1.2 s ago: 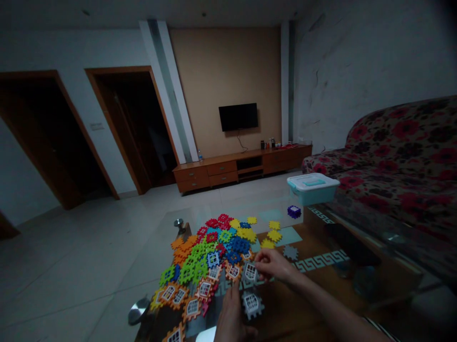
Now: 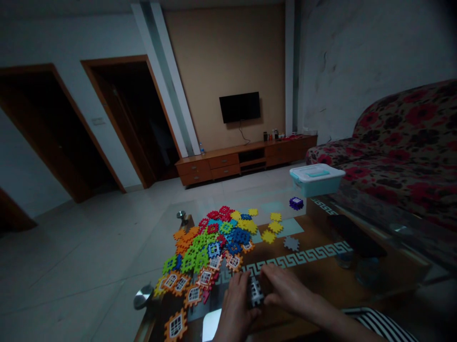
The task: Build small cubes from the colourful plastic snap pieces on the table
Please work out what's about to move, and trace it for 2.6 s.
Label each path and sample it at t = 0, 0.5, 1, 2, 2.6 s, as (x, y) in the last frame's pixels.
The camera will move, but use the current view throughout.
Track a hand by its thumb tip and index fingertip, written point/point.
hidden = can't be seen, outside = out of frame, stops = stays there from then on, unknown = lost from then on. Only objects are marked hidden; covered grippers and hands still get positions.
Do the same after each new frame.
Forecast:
grey snap-piece cube: (255, 293) (257, 289) (256, 288) (254, 285) (310, 240)
plain grey snap piece: (291, 244) (291, 244) (291, 244) (267, 244) (264, 243)
left hand: (251, 321)/(248, 275) (258, 327)/(251, 271) unknown
right hand: (270, 303)/(261, 283) (257, 270)/(244, 264) (205, 264)/(197, 265) (279, 246)/(273, 239) (322, 206)/(317, 207)

